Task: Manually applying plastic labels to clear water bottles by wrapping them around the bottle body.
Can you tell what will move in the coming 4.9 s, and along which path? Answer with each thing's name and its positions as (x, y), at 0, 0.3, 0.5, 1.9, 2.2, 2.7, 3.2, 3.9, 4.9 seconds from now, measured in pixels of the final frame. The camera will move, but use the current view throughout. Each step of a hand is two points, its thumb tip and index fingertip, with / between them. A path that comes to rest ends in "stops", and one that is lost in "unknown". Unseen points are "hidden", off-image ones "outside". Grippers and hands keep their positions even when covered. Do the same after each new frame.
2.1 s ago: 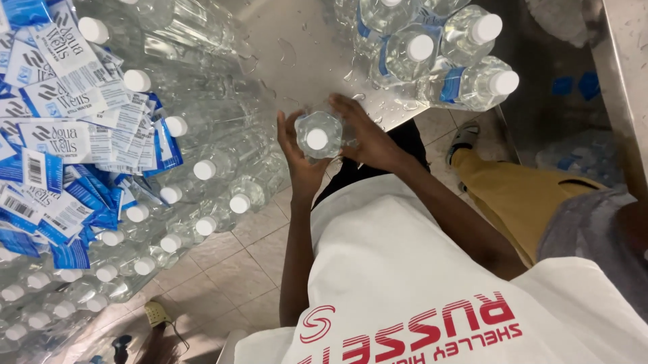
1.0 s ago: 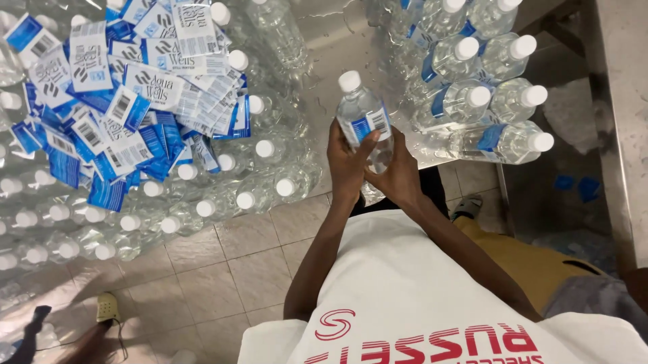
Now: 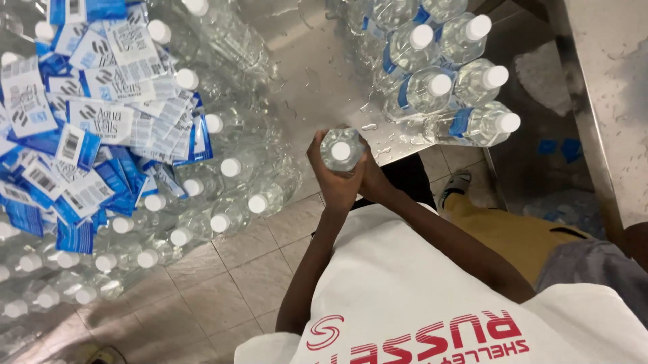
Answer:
clear water bottle with blue label: (341, 151) (349, 152) (349, 154) (358, 155) (384, 155) (427, 141) stops
clear water bottle with white cap: (273, 188) (273, 188) (273, 188) (273, 188) (273, 188) (273, 188) (273, 188) (273, 195) (321, 158)
left hand: (363, 156)/(317, 133) (362, 163)/(325, 132) (359, 166)/(326, 132) (355, 167)/(340, 131) (379, 171)/(366, 128) (427, 158)/(392, 111) (427, 172)/(385, 115) (196, 152)/(191, 142) (245, 193)/(251, 179)
right hand: (327, 174)/(340, 133) (366, 148)/(363, 121) (359, 150)/(354, 135) (376, 167)/(379, 142) (406, 158)/(405, 154) (455, 160)/(503, 123) (459, 159)/(484, 147) (279, 212)/(274, 170) (319, 183)/(352, 121)

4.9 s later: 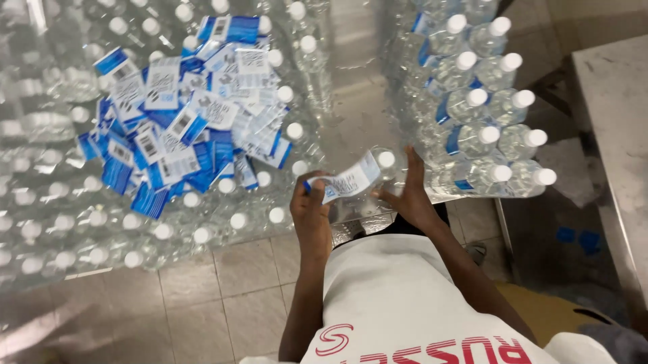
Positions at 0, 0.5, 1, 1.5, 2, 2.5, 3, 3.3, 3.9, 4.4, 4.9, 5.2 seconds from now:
clear water bottle with white cap: (377, 174) (384, 164) (384, 164) (384, 164) (384, 164) (384, 164) (382, 160) (379, 164) (380, 166) (383, 165) stops
blue and white plastic label sleeve: (344, 181) (381, 203) (397, 195) (381, 204) (389, 216) (384, 197) (385, 146) (381, 155) stops
left hand: (318, 182)/(322, 174) (357, 166)/(379, 193) (371, 161)/(375, 189) (359, 190)/(372, 177) (377, 192)/(382, 184) (393, 161)/(395, 180) (378, 146)/(370, 167) (368, 153)/(368, 171) (381, 155)/(371, 163) (375, 156)/(372, 152) (371, 157)/(369, 135) (374, 166)/(371, 138)
right hand: (371, 195)/(410, 148) (376, 210)/(388, 204) (391, 205)/(404, 177) (392, 196)/(391, 195) (404, 199)/(395, 199) (399, 189)/(401, 184) (390, 169)/(389, 164) (387, 176)/(388, 169) (388, 184)/(394, 176) (384, 185)/(388, 174) (389, 168)/(397, 170) (395, 161)/(396, 161)

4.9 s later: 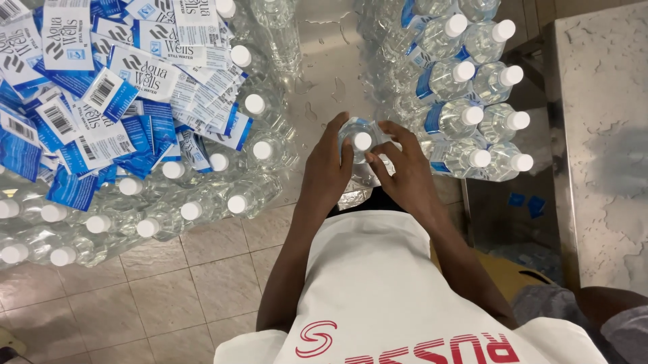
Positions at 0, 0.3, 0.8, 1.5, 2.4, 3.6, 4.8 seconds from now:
blue and white plastic label sleeve: (361, 135) (363, 136) (359, 134) (357, 141) (358, 143) (358, 147) (349, 162)
left hand: (348, 139)/(346, 112) (351, 150)/(348, 116) (346, 148)/(342, 116) (347, 157)/(340, 122) (353, 159)/(329, 124) (370, 159)/(332, 126) (331, 156)/(335, 156)
right hand: (368, 153)/(376, 154) (374, 144)/(375, 143) (371, 143)/(366, 117) (375, 142)/(372, 113) (370, 150)/(376, 121) (373, 157)/(375, 130) (347, 170)/(374, 129)

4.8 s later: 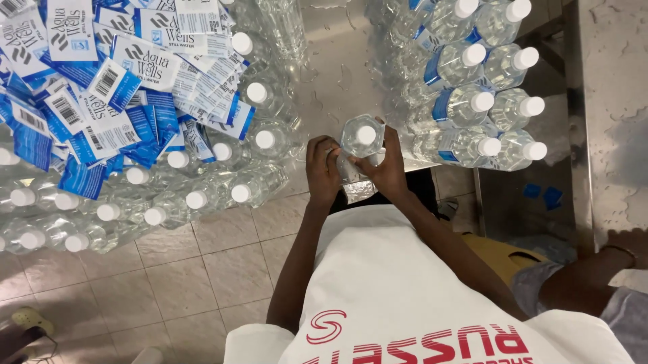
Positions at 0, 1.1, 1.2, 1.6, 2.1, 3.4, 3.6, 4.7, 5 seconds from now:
left hand: (335, 146)/(339, 147) (344, 148)/(343, 117) (350, 153)/(342, 117) (358, 160)/(342, 119) (345, 149)/(340, 120) (339, 152)/(334, 136) (337, 150)/(338, 145) (335, 144)/(335, 142) (344, 150)/(337, 135)
right hand: (351, 161)/(379, 118) (385, 132)/(373, 113) (386, 138)/(375, 117) (381, 153)/(377, 121) (385, 134)/(375, 115) (372, 154)/(378, 117) (364, 161)/(378, 121) (348, 160)/(367, 127) (348, 159)/(366, 129)

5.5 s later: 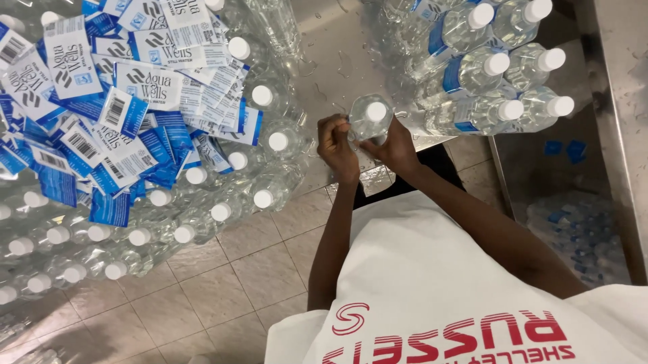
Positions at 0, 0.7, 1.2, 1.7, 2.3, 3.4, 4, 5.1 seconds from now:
clear water bottle with white cap: (371, 121) (359, 102) (364, 110) (372, 112) (368, 128) (371, 122) (357, 55) hidden
blue and white plastic label sleeve: (361, 131) (356, 102) (359, 91) (366, 94) (362, 121) (368, 129) (354, 59) hidden
left hand: (346, 121)/(346, 121) (324, 89)/(327, 86) (331, 95)/(336, 100) (341, 109)/(342, 119) (329, 126)/(336, 123) (359, 134)/(348, 103) (366, 78)/(334, 55) (350, 114)/(345, 104)
right hand: (357, 143)/(376, 117) (351, 132)/(368, 93) (352, 133)/(364, 105) (367, 136)/(370, 115) (368, 157)/(366, 126) (358, 146)/(366, 93) (348, 35)/(348, 19) unknown

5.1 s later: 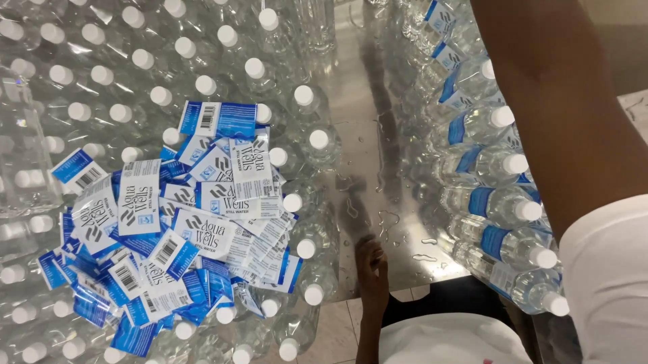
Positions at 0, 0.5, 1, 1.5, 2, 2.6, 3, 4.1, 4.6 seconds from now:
clear water bottle with white cap: hidden hidden (344, 83) (395, 266) (419, 324) stops
blue and white plastic label sleeve: hidden hidden hidden hidden (330, 347) (397, 358) (412, 361) outside outside
left hand: (382, 257)/(379, 244) (386, 258)/(387, 249) outside (222, 312)/(212, 294) (318, 362)/outside (372, 311)/(382, 346) (369, 320)/(384, 347) (377, 342)/(390, 335) outside

